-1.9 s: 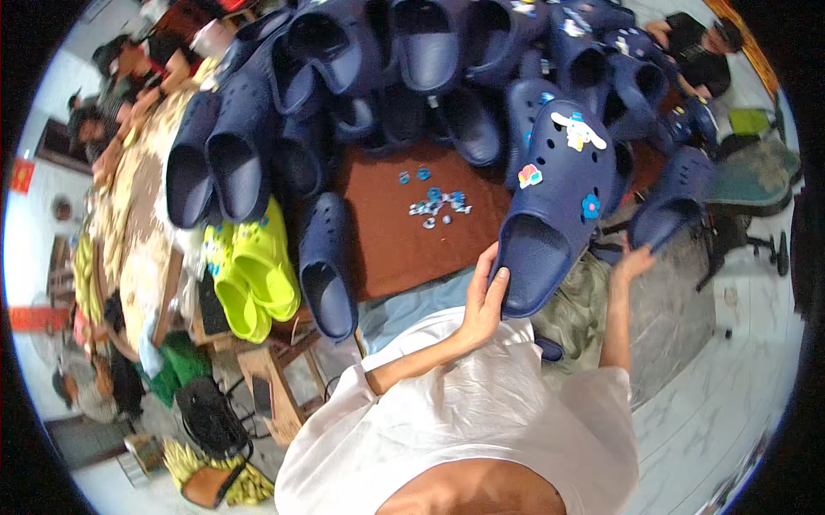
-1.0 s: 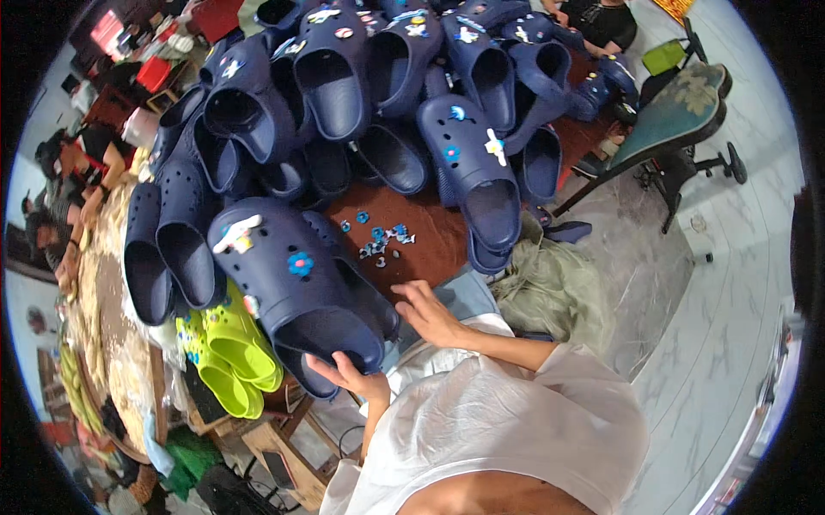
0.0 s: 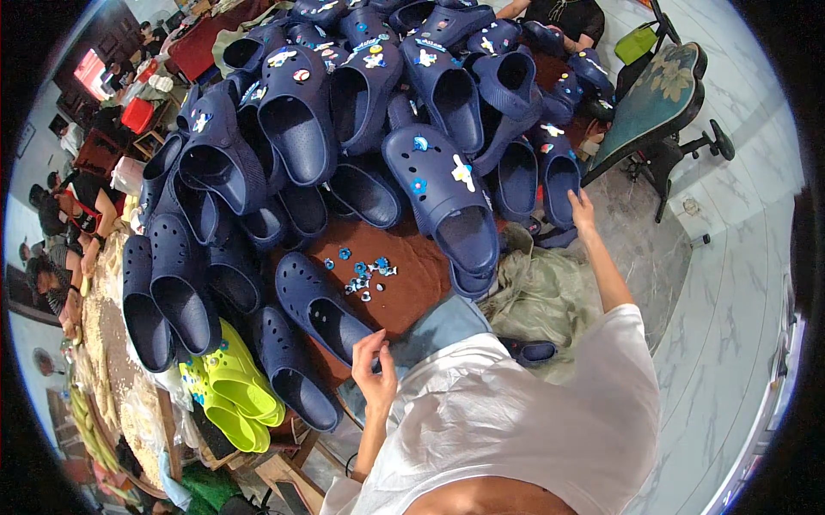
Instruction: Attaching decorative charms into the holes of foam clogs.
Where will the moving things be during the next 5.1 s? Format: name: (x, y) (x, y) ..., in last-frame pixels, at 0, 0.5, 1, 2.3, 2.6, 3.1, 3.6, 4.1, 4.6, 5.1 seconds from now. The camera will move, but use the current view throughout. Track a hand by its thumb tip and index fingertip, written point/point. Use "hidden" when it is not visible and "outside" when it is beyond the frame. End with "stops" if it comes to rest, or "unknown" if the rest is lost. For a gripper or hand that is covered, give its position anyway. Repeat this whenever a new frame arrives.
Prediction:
navy foam clog: (322, 306) (322, 306) (322, 306) (308, 314) (310, 325) (310, 328) (318, 332) stops
small blue charm: hidden hidden hidden hidden hidden hidden (394, 262) (353, 315) stops
left hand: (383, 347)/(383, 335) (378, 344)/(378, 332) (373, 342)/(375, 331) (341, 332)/(330, 316) (332, 328)/(335, 312) (310, 322)/(321, 305) (320, 328)/(328, 315) (338, 330)/(340, 322) (348, 333)/(347, 324) (348, 335)/(349, 325)
right hand: (572, 189)/(578, 185) (566, 170)/(569, 174) (569, 180)/(563, 184) (357, 324)/(341, 292) (370, 341)/(348, 308) (390, 262)/(382, 251) (386, 265)/(385, 257) (355, 311)/(349, 309) stops

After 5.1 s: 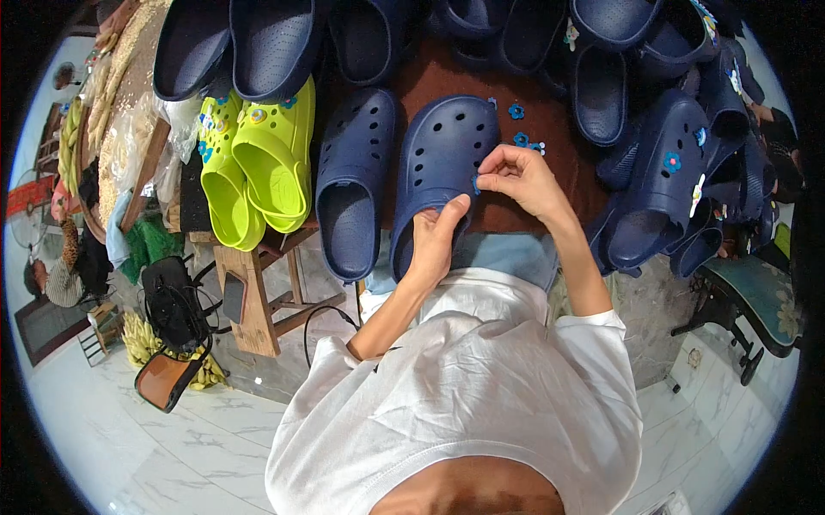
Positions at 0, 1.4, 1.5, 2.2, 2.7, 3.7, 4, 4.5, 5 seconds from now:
navy foam clog: (442, 180) (438, 186) (437, 186) (440, 186) (444, 195) (431, 221) (437, 216) (422, 209) (426, 208)
small blue charm: (476, 184) (470, 187) (469, 187) (474, 190) (486, 205) (457, 247) (463, 241) (436, 234) (443, 225)
blue flower charm: hidden (520, 141) (520, 141) (485, 135) (490, 146) (472, 185) (481, 179) (447, 173) (454, 164)
left hand: (461, 201)/(463, 188) (430, 200)/(436, 190) (430, 197)/(436, 187) (434, 177)/(444, 166) (444, 191)/(455, 179) (423, 222)/(435, 205) (425, 222)/(437, 205) (398, 239)/(409, 217) (402, 263)/(418, 229)
right hand: (479, 181)/(481, 173) (527, 144)/(527, 132) (526, 144)/(527, 133) (488, 150)/(494, 142) (494, 155)/(497, 136) (470, 194)/(476, 145) (483, 187)/(487, 138) (474, 171)/(479, 137) (516, 179)/(520, 160)

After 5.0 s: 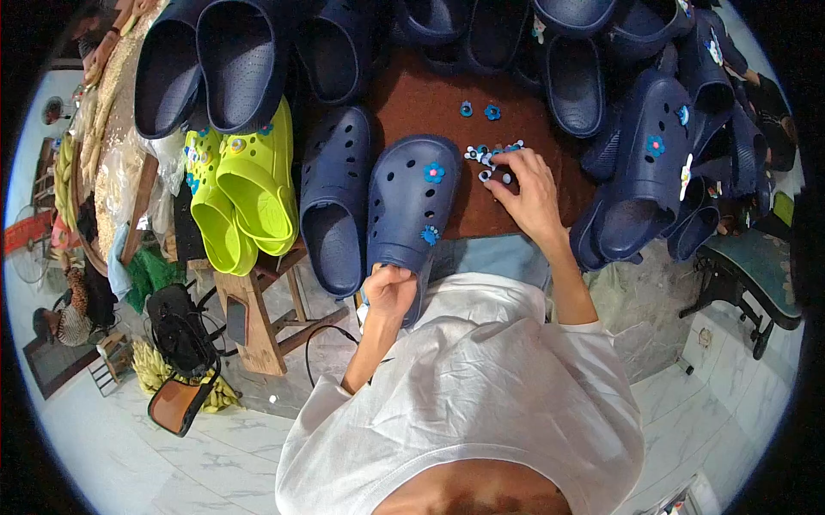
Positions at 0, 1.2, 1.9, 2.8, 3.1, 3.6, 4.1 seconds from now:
small blue charm: (429, 234) (463, 231) hidden hidden (452, 212) (439, 207) (450, 209)
blue flower charm: (434, 173) (470, 176) hidden (470, 164) (451, 154) (433, 152) (440, 152)
blue flower charm: (492, 113) (499, 110) (430, 196) (406, 191) (392, 189) (379, 191) (385, 193)
left hand: (392, 276)/(404, 241) (424, 253)/(427, 258) (468, 249)/(477, 244) (438, 243)/(444, 218) (405, 228)/(420, 202) (402, 232)/(413, 207) (415, 235)/(427, 217)
right hand: (498, 180)/(500, 160) (505, 116)/(504, 108) (442, 191)/(439, 180) (440, 203)/(423, 184) (519, 172)/(512, 159) (538, 180)/(540, 161) (533, 181)/(532, 164)

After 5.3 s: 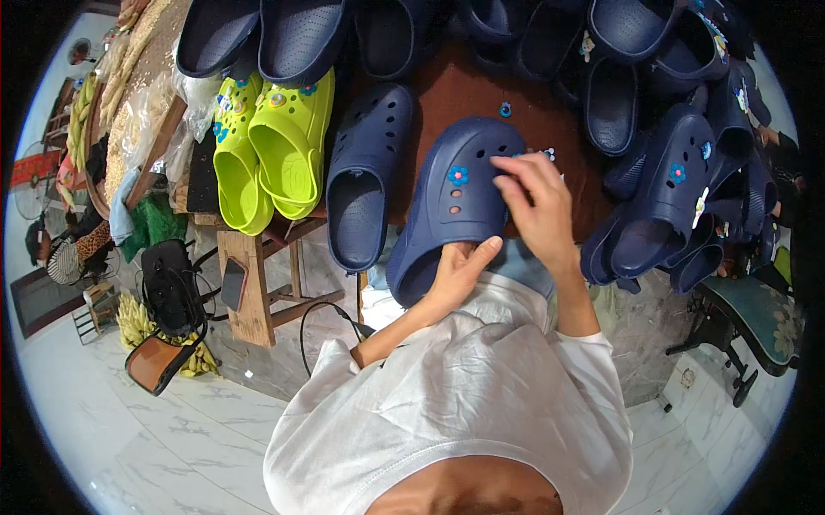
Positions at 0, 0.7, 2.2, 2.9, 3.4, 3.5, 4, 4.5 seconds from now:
navy foam clog: (451, 209) (460, 207) (468, 207) (465, 206) (467, 205) (465, 206) (473, 208) (474, 208)
blue flower charm: hidden (529, 174) hidden hidden (515, 173) (519, 174) (548, 185) (547, 190)
blue flower charm: (458, 175) (466, 179) (508, 170) (482, 160) (473, 159) (479, 158) (517, 168) (520, 173)
small white charm: (562, 179) (562, 179) hidden hidden (555, 178) (558, 178) (499, 210) (474, 214)
left hand: (495, 238)/(491, 213) (471, 229)/(476, 207) (487, 238)/(491, 232) (461, 219)/(469, 198) (445, 218)/(453, 199) (441, 218)/(451, 199) (471, 228)/(488, 221) (471, 218)/(483, 214)
right hand: (503, 181)/(503, 165) (463, 191)/(470, 177) (512, 171)/(523, 134) (505, 154)/(511, 128) (564, 182)/(565, 171) (565, 183)/(566, 175) (509, 216)/(510, 205) (492, 226)/(488, 212)

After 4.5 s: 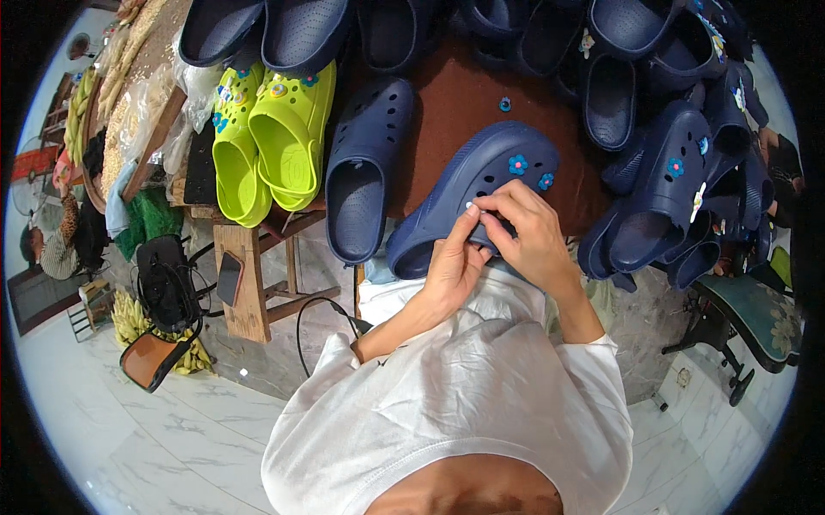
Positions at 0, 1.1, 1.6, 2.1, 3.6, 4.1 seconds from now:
navy foam clog: (472, 200) (468, 178) (528, 193) (703, 310) (699, 264) (737, 295)
small blue charm: hidden (489, 213) (533, 251) (734, 341) (715, 306) (767, 320)
blue flower charm: (545, 182) (515, 155) (585, 199) (748, 318) (727, 288) (773, 295)
blue flower charm: (518, 165) (460, 138) (520, 152) hidden hidden (750, 288)
small white charm: (472, 206) (425, 190) (468, 203) (723, 297) (716, 268) hidden
left hand: (469, 209)/(481, 206) (429, 190)/(445, 179) (475, 217)/(507, 207) (558, 329)/(572, 308) (526, 270)/(532, 258) (532, 274)/(537, 262)
right hand: (490, 217)/(486, 203) (454, 274)/(483, 227) (465, 275)/(492, 234) (649, 307)/(653, 291) (669, 249)/(662, 245) (693, 300)/(700, 294)

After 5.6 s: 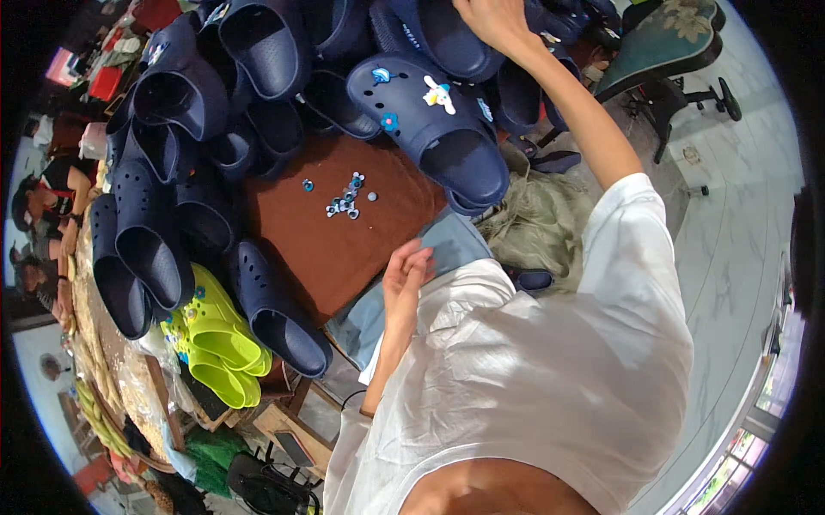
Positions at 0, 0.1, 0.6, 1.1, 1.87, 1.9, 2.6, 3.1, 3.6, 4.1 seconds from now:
navy foam clog: (454, 26) (444, 28) (432, 20) (426, 8) stops
navy clog with white dog and blue charms: (432, 126) (432, 126) (420, 152) (417, 150) (473, 130) (484, 131) (527, 173) (496, 153) (497, 152) (490, 155)
left hand: (422, 256)/(415, 240) (429, 238)/(409, 216) (444, 191)/(400, 170) (449, 189)/(393, 169) (462, 206)/(418, 157) (466, 207)/(430, 154) (474, 205)/(492, 161) (450, 159)/(451, 138) (454, 160)/(452, 140) (440, 160)/(441, 141)
right hand: outside outside (459, 13)/outside (467, 47)/(485, 1) (499, 185)/(502, 157) (502, 188)/(504, 162) (510, 218)/(509, 200) (489, 202)/(488, 192) (570, 125)/(589, 131) (570, 119)/(571, 120)

